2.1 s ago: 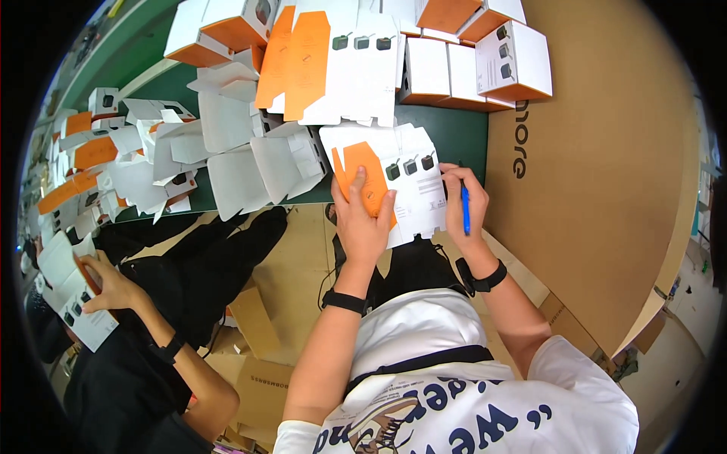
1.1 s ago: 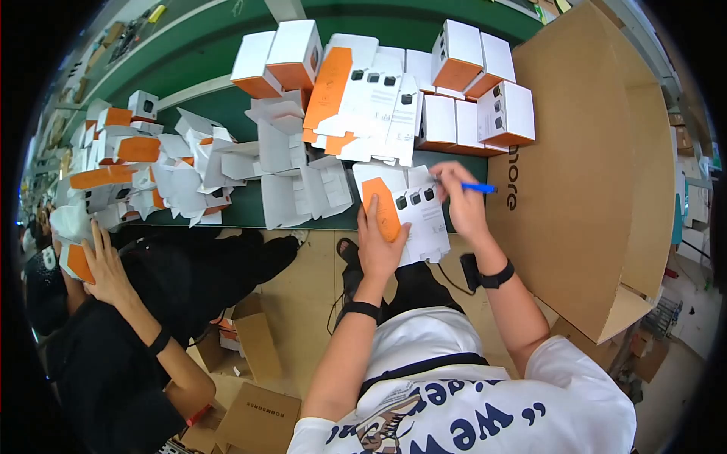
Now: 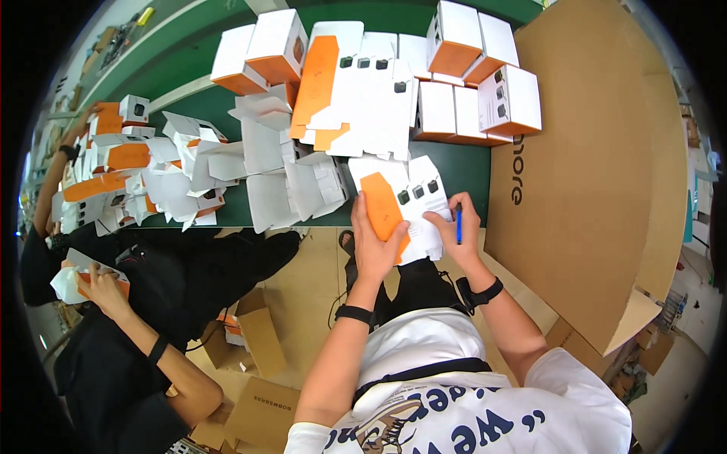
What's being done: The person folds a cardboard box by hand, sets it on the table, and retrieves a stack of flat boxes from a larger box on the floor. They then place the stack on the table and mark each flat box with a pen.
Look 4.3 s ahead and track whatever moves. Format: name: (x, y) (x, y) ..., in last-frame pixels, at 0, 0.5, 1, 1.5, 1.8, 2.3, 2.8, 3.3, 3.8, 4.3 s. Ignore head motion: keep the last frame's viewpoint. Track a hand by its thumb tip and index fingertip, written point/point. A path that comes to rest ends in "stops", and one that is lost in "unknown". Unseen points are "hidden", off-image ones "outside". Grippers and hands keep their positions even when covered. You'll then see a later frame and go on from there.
blue pen: (459, 224) (524, 260) (462, 222) (455, 238) (456, 230) (510, 214) (538, 240) (481, 187) (447, 237) (445, 238)
flat white and orange box: (406, 208) (446, 229) (341, 95) (341, 95) (341, 95) (341, 95) (341, 95) hidden hidden hidden
flat white and orange box: hidden (394, 197) (394, 197) (394, 197) (401, 206) (447, 207) (459, 248) (336, 90) stops
left hand: (400, 221)/(363, 190) (393, 219)/(381, 191) (405, 221)/(378, 192) (402, 224)/(379, 194) (394, 220)/(373, 192) (399, 208)/(377, 179) (394, 217)/(375, 187) (408, 222)/(372, 184) stops
right hand: (430, 212)/(452, 208) (481, 240)/(499, 232) (431, 217)/(436, 221) (422, 229)/(435, 232) (436, 214)/(445, 208) (484, 201)/(490, 195) (506, 238)/(509, 224) (446, 165)/(443, 173) (414, 226)/(428, 232) (412, 227)/(429, 232)

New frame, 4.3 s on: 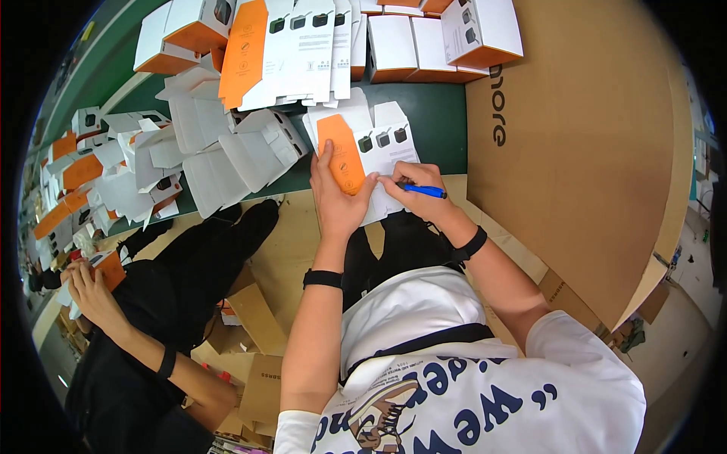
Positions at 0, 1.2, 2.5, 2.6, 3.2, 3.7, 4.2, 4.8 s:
blue pen: (421, 190) (487, 132) (441, 168) (449, 163) (526, 182) (430, 171) (429, 177) (465, 168)
flat white and orange box: (368, 159) (359, 91) (286, 43) (286, 43) (286, 43) hidden hidden hidden
flat white and orange box: hidden (402, 189) (374, 162) (380, 161) (399, 158) (283, 38) stops
flat white and orange box: hidden hidden hidden hidden (371, 159) (371, 159) (371, 159) (413, 150)
left hand: (374, 177)/(328, 141) (381, 172)/(348, 147) (375, 165)/(335, 139) (369, 165)/(329, 137) (363, 171)/(352, 147) (371, 171)/(344, 145) (370, 171)/(343, 146) (353, 169)/(339, 142)
right hand: (382, 181)/(403, 184) (431, 95)/(438, 95) (400, 158)/(426, 146) (403, 156)/(429, 144) (454, 154)/(480, 137) (397, 169)/(411, 172) (393, 176)/(408, 179) (440, 159)/(459, 155)

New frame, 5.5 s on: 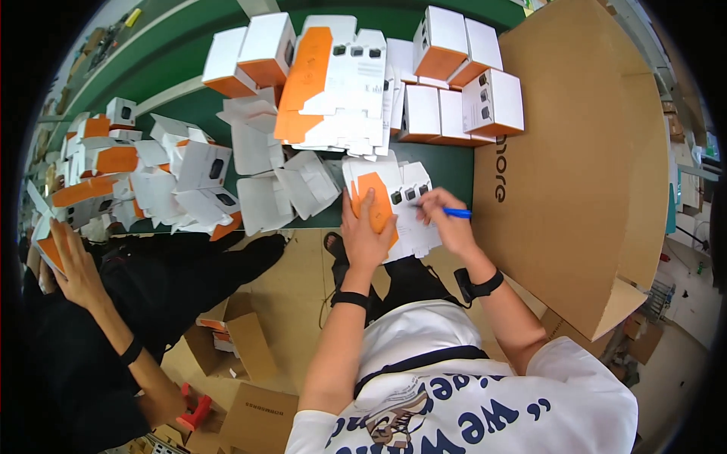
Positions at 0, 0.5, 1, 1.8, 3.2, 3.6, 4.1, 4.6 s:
blue pen: (453, 212) (443, 228) (453, 221) (472, 156) (459, 212) (492, 203) (447, 218) (438, 228)
flat white and orange box: (395, 207) (395, 207) (397, 208) (348, 103) (334, 82) (334, 82) hidden hidden
flat white and orange box: hidden hidden hidden (399, 209) (410, 204) (405, 185) (329, 94) (329, 94)
right hand: (425, 199)/(421, 205) (411, 224)/(428, 229) (420, 208)/(438, 203) (444, 130)/(437, 130) (430, 205)/(447, 199) (440, 183)/(458, 171) (419, 212)/(423, 215) (409, 227)/(421, 229)

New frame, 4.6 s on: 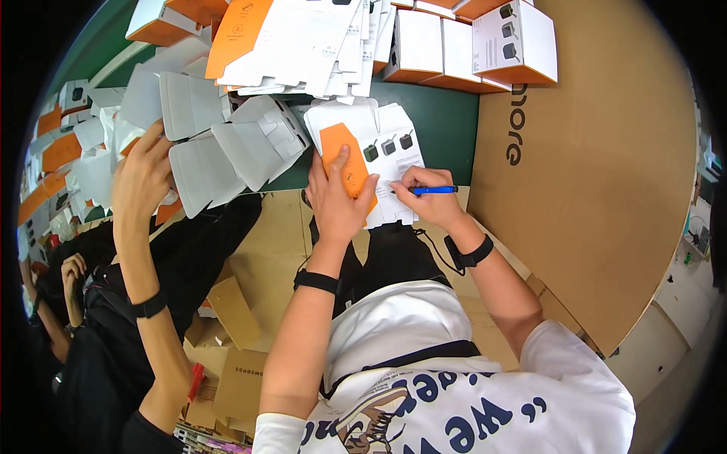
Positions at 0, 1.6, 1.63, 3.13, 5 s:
blue pen: (431, 190) (433, 189) (432, 188) (463, 155) (526, 221)
flat white and orange box: hidden hidden hidden (370, 166) (428, 187)
right hand: (395, 188)/(409, 190) (394, 182)/(410, 184) (392, 180)/(410, 183) (424, 139)/(413, 149) (473, 185)/(499, 189)

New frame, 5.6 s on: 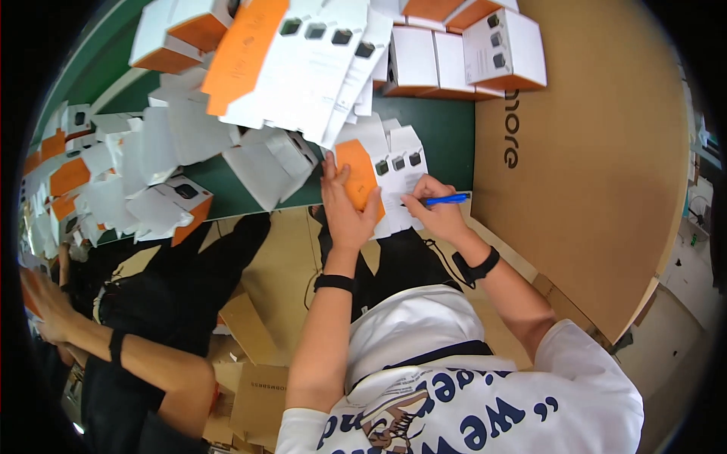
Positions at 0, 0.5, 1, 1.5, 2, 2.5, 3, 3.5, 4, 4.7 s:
blue pen: (442, 200) (435, 210) (480, 188) (469, 121) (432, 196) (429, 205) (463, 190) (505, 206) (487, 150) (435, 202)
flat white and orange box: (379, 179) (379, 179) (418, 169) (277, 68) stops
flat white and orange box: hidden hidden (359, 206) (359, 206) (359, 206) (359, 206) (400, 189) (400, 204) (351, 118) (338, 136)
left hand: (376, 190)/(349, 165) (377, 189)/(352, 162) (367, 187)/(343, 156) (389, 198)/(353, 155) (379, 190)/(349, 154) (380, 190)/(348, 155) (366, 186)/(349, 156) (361, 189)/(358, 162) (378, 189)/(354, 163) (380, 186)/(351, 163)
right hand: (403, 197)/(417, 200) (401, 202)/(417, 206) (440, 179)/(460, 176) (429, 89)/(419, 97) (395, 197)/(414, 200) (392, 206)/(408, 208) (437, 176)/(455, 176) (464, 183)/(488, 182) (450, 123)/(458, 125) (400, 197)/(417, 202)

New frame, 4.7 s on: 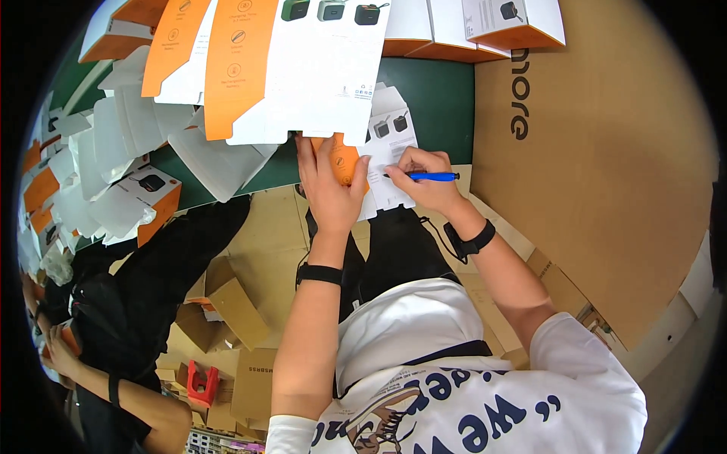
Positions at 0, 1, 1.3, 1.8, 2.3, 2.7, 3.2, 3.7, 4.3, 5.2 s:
blue pen: (429, 176) (557, 213) (486, 151) (417, 181) (436, 160) (506, 189) (476, 57) (463, 112) (462, 121) (421, 139)
flat white and orange box: (369, 159) (448, 139) (263, 7) (263, 7) (263, 7) (263, 7) hidden hidden hidden hidden
flat white and orange box: hidden (362, 161) (362, 161) (362, 161) (371, 157) (429, 180) (286, 5) outside stops
left hand: (366, 159)/(331, 134) (345, 165)/(315, 136) (359, 156)/(327, 127) (360, 160)/(328, 134) (360, 158)/(324, 125) (353, 154)/(330, 122) (364, 172)/(331, 146) (354, 149)/(343, 156) (354, 144)/(325, 141) (348, 140)/(361, 117)
right hand: (389, 171)/(408, 176) (484, 165)/(508, 159) (430, 125)/(421, 125) (378, 175)/(396, 179) (400, 146)/(423, 144) (467, 178)/(482, 176) (435, 32)/(438, 34) (426, 96)/(424, 104) (426, 126)/(432, 124) (370, 142)/(394, 145)

